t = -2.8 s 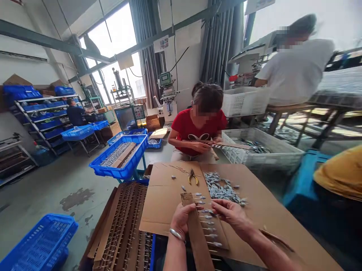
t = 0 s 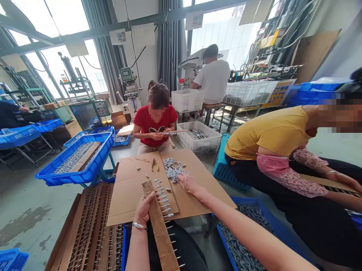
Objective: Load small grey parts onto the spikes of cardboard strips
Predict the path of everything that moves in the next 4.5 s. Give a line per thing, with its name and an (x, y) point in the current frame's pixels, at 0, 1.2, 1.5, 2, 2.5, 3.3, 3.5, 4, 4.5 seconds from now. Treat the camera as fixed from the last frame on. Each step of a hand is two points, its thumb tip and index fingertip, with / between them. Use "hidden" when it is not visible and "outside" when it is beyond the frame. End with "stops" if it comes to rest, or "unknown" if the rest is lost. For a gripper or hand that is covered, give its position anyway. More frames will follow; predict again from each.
spiked cardboard strip: (160, 228) (162, 269) (162, 268) (162, 267) (162, 267) (162, 267) (163, 268) (164, 261) (166, 267)
left hand: (155, 192)/(156, 192) (155, 225)/(154, 224) (159, 227)/(159, 224) (160, 227)/(159, 224) (160, 229)/(158, 225) (161, 230)/(159, 224) (161, 230)/(158, 225) (163, 229)/(161, 224) (162, 236)/(164, 235)
right hand: (180, 180)/(179, 182) (170, 227)/(167, 228) (167, 225)/(164, 227) (166, 226)/(164, 227) (166, 227)/(163, 227) (164, 228)/(162, 228) (163, 229)/(163, 230) (166, 227)/(164, 228) (172, 191)/(168, 192)

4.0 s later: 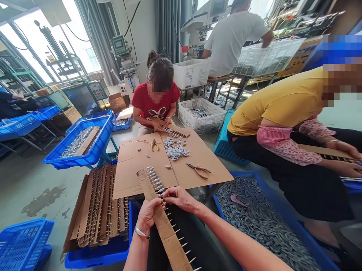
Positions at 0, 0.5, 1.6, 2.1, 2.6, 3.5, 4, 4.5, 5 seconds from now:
spiked cardboard strip: (163, 224) (165, 228) (167, 230) (167, 232) (165, 229) (162, 222) stops
small grey part: hidden hidden hidden hidden hidden (172, 162) (165, 194) (163, 195) (162, 196)
left hand: (163, 200)/(161, 196) (162, 205)/(164, 205) (164, 205)/(167, 203) (165, 203)/(166, 205) (167, 204)/(166, 208) (161, 202)/(162, 201) (163, 201)/(161, 197) (162, 202)/(161, 198) (163, 201)/(162, 202)
right hand: (165, 198)/(163, 199) (171, 168)/(167, 169) (172, 200)/(169, 203) (169, 202)/(168, 201) (168, 202)/(169, 207) (173, 167)/(172, 168) (169, 198)/(168, 201) (167, 198)/(166, 200) (166, 200)/(166, 203)

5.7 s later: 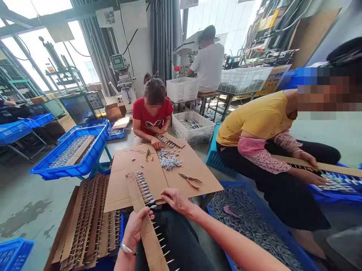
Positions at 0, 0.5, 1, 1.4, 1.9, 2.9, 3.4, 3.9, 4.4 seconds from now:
spiked cardboard strip: (147, 229) (142, 232) (146, 238) (147, 238) (147, 237) (144, 235) (144, 231) (147, 237) (147, 237)
left hand: (150, 207)/(149, 209) (141, 207)/(141, 209) (146, 210)/(145, 208) (148, 210)/(146, 208) (148, 210)/(146, 208) (147, 212)/(145, 211) (144, 210)/(146, 212) (148, 215)/(146, 214) (149, 215)/(146, 213)
right hand: (162, 196)/(161, 197) (167, 169)/(164, 171) (155, 200)/(154, 203) (151, 207)/(150, 210) (152, 207)/(150, 211) (150, 209)/(149, 213) (171, 172)/(168, 174) (153, 214)/(151, 216) (152, 213)/(152, 217)

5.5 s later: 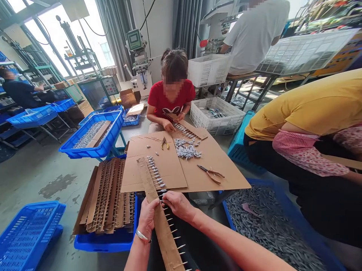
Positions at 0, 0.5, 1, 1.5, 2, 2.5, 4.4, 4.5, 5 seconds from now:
spiked cardboard strip: (159, 218) (154, 205) (160, 217) (160, 214) (160, 214) (160, 215) (159, 212) stops
small grey part: hidden hidden hidden hidden hidden hidden hidden (195, 159) (169, 199)
left hand: (162, 199)/(157, 196) (158, 196)/(155, 197) (160, 202)/(161, 201) (166, 203)/(163, 200) (166, 203)/(164, 200) (166, 204)/(163, 200) (161, 202)/(162, 204) (164, 204)/(163, 203) (167, 204)/(166, 202)
right hand: (164, 199)/(165, 203) (178, 177)/(176, 179) (186, 159)/(184, 160) (170, 202)/(169, 207) (170, 201)/(169, 207) (168, 202)/(167, 207) (200, 158)/(196, 158) (196, 164)/(192, 163) (170, 198)/(172, 201)

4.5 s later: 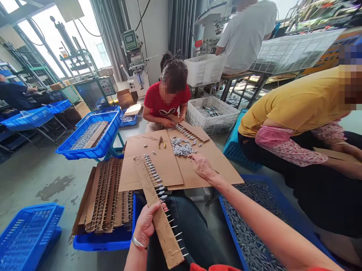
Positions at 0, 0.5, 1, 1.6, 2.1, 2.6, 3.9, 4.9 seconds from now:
spiked cardboard strip: (156, 211) (156, 209) (156, 209) (156, 210) (154, 208) (149, 200) (155, 210) (154, 210)
small grey part: (190, 157) (165, 197) (164, 197) (163, 198) (163, 198) hidden hidden hidden
left hand: (161, 201)/(160, 201) (163, 202)/(163, 200) (164, 202)/(163, 199) (164, 203)/(159, 199) (163, 203)/(160, 200) (158, 200)/(158, 203) (165, 208)/(163, 205) (165, 209)/(159, 205)
right hand: (191, 161)/(187, 161) (166, 195)/(168, 198) (164, 196)/(167, 200) (162, 199)/(167, 204) (161, 200)/(166, 204) (197, 151)/(192, 151) (167, 203)/(170, 205) (164, 205)/(170, 206)

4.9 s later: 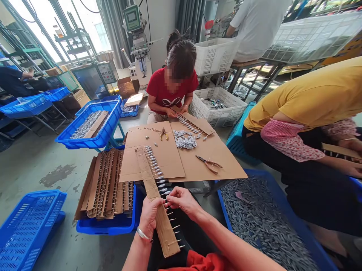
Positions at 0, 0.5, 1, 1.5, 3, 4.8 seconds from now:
small grey part: hidden hidden hidden (190, 148) (169, 198) hidden
left hand: (166, 200)/(160, 195) (162, 195)/(159, 195) (162, 202)/(161, 202) stops
right hand: (165, 196)/(171, 197) (176, 177)/(178, 180) (190, 151)/(187, 149) (192, 154)/(188, 152) (169, 197)/(174, 204) (184, 153)/(182, 153)

